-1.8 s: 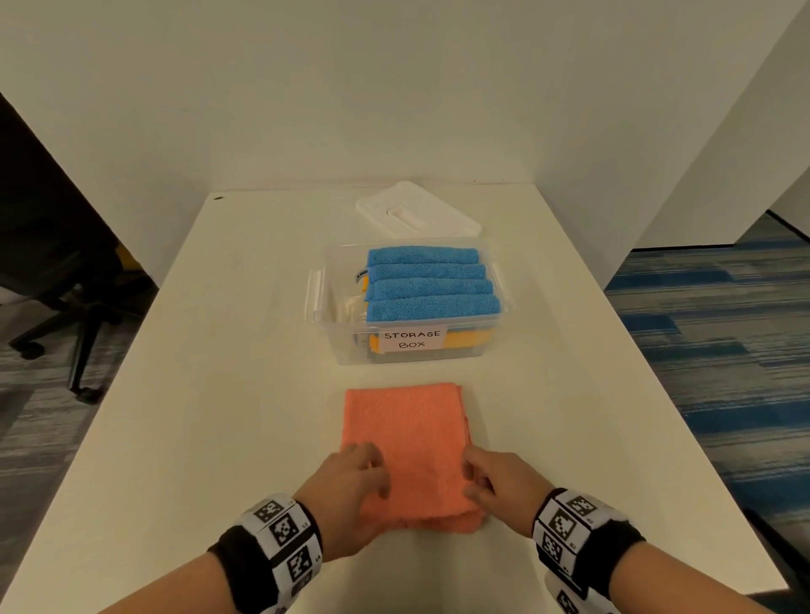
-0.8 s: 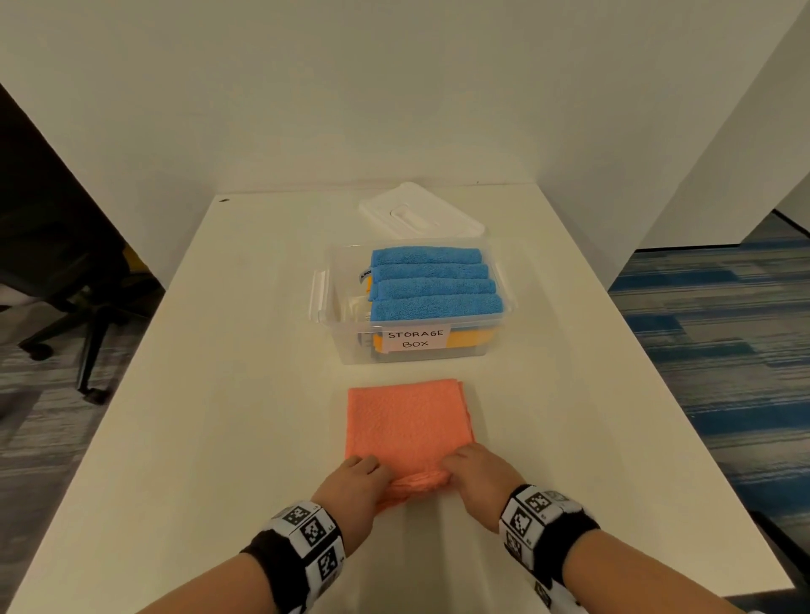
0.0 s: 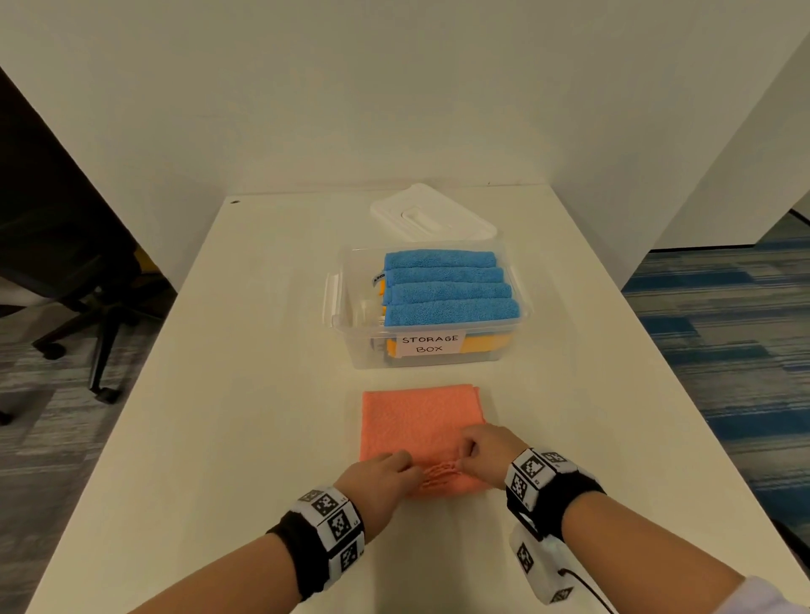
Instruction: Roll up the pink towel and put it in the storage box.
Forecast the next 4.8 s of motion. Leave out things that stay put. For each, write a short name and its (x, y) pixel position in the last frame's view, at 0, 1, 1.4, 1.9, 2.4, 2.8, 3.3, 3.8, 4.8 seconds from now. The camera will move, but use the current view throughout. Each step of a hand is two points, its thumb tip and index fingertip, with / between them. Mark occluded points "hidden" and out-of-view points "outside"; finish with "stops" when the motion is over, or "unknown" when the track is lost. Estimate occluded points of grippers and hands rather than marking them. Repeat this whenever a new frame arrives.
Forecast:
left hand: (393, 509)/(416, 491) (404, 470)/(403, 459) (403, 528)/(413, 510) (413, 464)/(421, 455) (409, 487)/(420, 457) (401, 446)/(407, 441) (400, 456)/(408, 452) (427, 497)/(444, 470) (422, 462)/(426, 448)
right hand: (460, 460)/(464, 458) (439, 465)/(434, 461) (446, 458)/(440, 447) (445, 473)/(442, 467) (454, 467)/(440, 473) (444, 452)/(447, 442) (461, 450)/(460, 447) (464, 446)/(462, 443) (464, 470)/(456, 465)

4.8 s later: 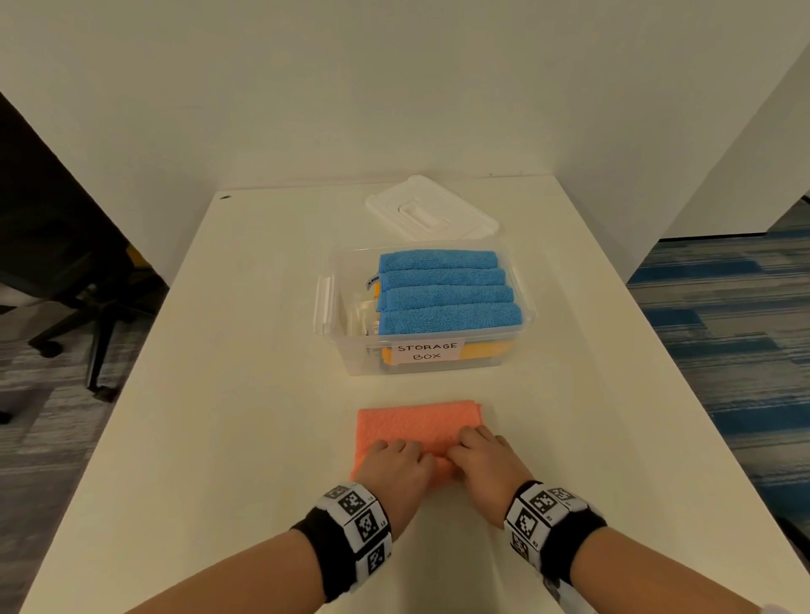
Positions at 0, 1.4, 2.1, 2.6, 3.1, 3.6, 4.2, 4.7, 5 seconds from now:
left hand: (419, 477)/(423, 461) (415, 448)/(430, 434) (417, 443)/(420, 420) (434, 437)/(420, 423) (419, 433)/(425, 422) (413, 439)/(418, 423) (424, 424)/(418, 422) (400, 451)/(412, 418) (402, 449)/(413, 427)
right hand: (463, 484)/(455, 479) (444, 436)/(438, 446) (435, 439)/(423, 428) (439, 433)/(430, 437) (446, 448)/(432, 436) (449, 431)/(436, 434) (451, 458)/(440, 442) (452, 441)/(436, 415) (454, 454)/(440, 428)

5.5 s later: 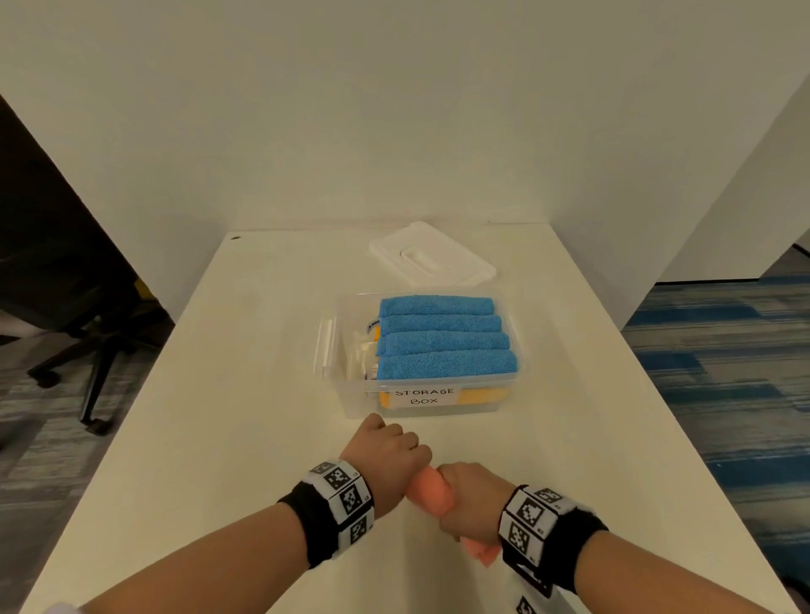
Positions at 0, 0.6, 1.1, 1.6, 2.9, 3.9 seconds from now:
pink towel: (433, 492) (422, 419) (398, 385) (347, 320) (366, 422) (367, 423)
clear plastic storage box: (423, 357) (423, 357) (423, 357) (426, 356) (445, 438) (438, 430)
left hand: (379, 505)/(399, 485) (382, 400)/(374, 331) (415, 400)/(404, 334) (357, 326)/(344, 273) (380, 437)/(384, 387) (378, 416)/(367, 417)
right hand: (446, 519)/(438, 505) (401, 439)/(407, 430) (371, 417)/(389, 383) (387, 385)/(414, 362) (425, 503)/(437, 482) (474, 466)/(464, 363)

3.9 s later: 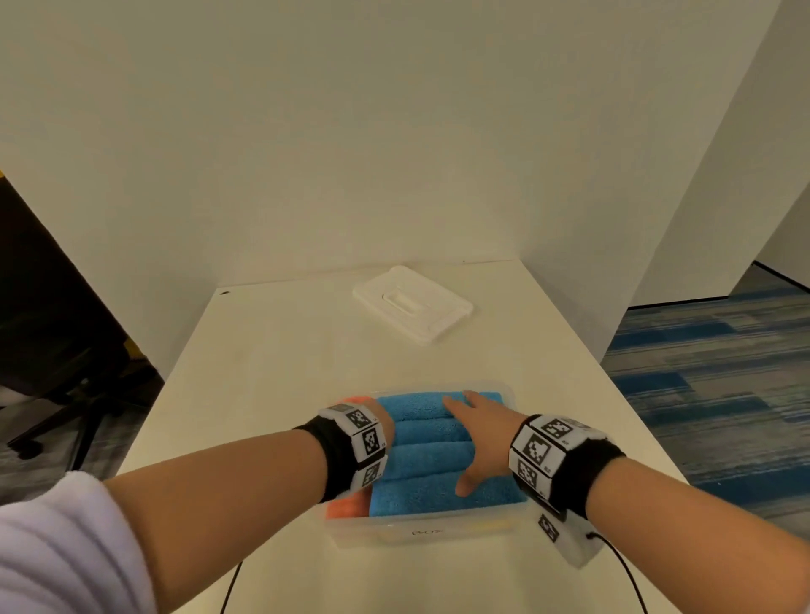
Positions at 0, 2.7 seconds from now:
left hand: (365, 452)/(355, 455) (352, 437)/(351, 430)

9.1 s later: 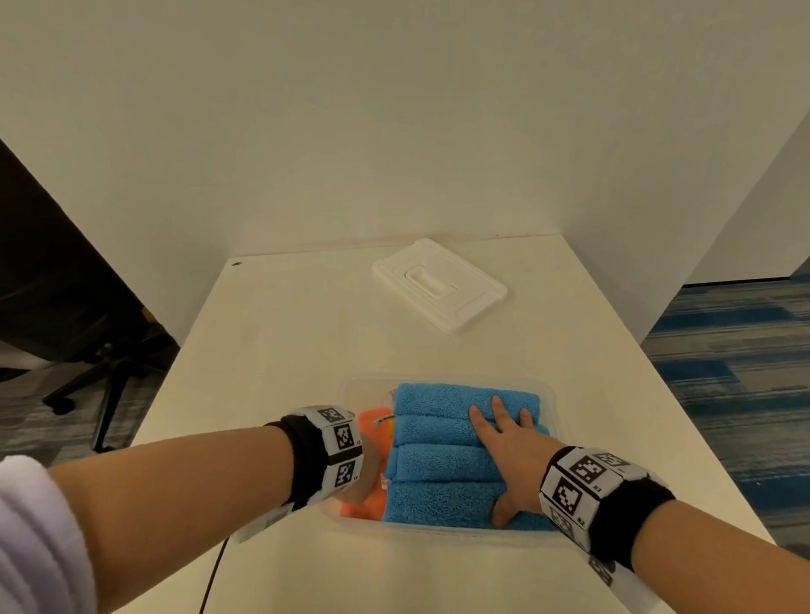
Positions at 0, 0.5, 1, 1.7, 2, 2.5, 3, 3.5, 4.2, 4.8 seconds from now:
right hand: (492, 524)/(471, 406) (492, 526)/(470, 405) (490, 523)/(471, 401) (523, 460)/(518, 418) (525, 462)/(521, 429) (530, 462)/(491, 424) (522, 465)/(468, 416) (519, 467)/(467, 419) (519, 471)/(464, 408) (449, 421)/(434, 420)

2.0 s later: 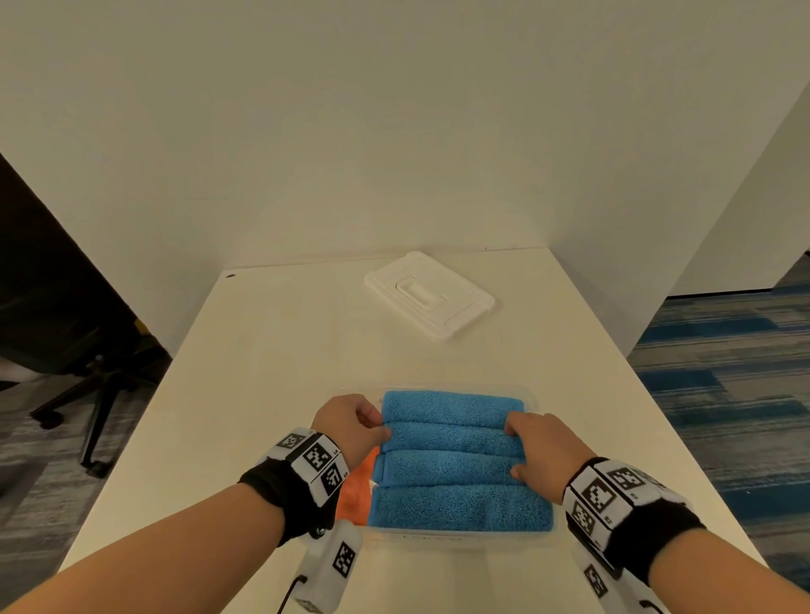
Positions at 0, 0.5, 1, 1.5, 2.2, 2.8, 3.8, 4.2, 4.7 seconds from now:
left hand: (389, 430)/(382, 423) (379, 432)/(393, 421) (375, 415)/(372, 420) (370, 424)/(375, 421) (386, 428)/(379, 412) (394, 435)/(377, 415) (394, 438)/(410, 420) (387, 428)/(405, 417) (397, 412)/(399, 411)
right hand: (509, 465)/(506, 434) (514, 466)/(477, 430) (506, 468)/(454, 422) (504, 471)/(454, 425) (503, 475)/(450, 415) (436, 427)/(421, 426) (430, 431)/(410, 416) (434, 433)/(407, 423) (436, 433)/(414, 427)

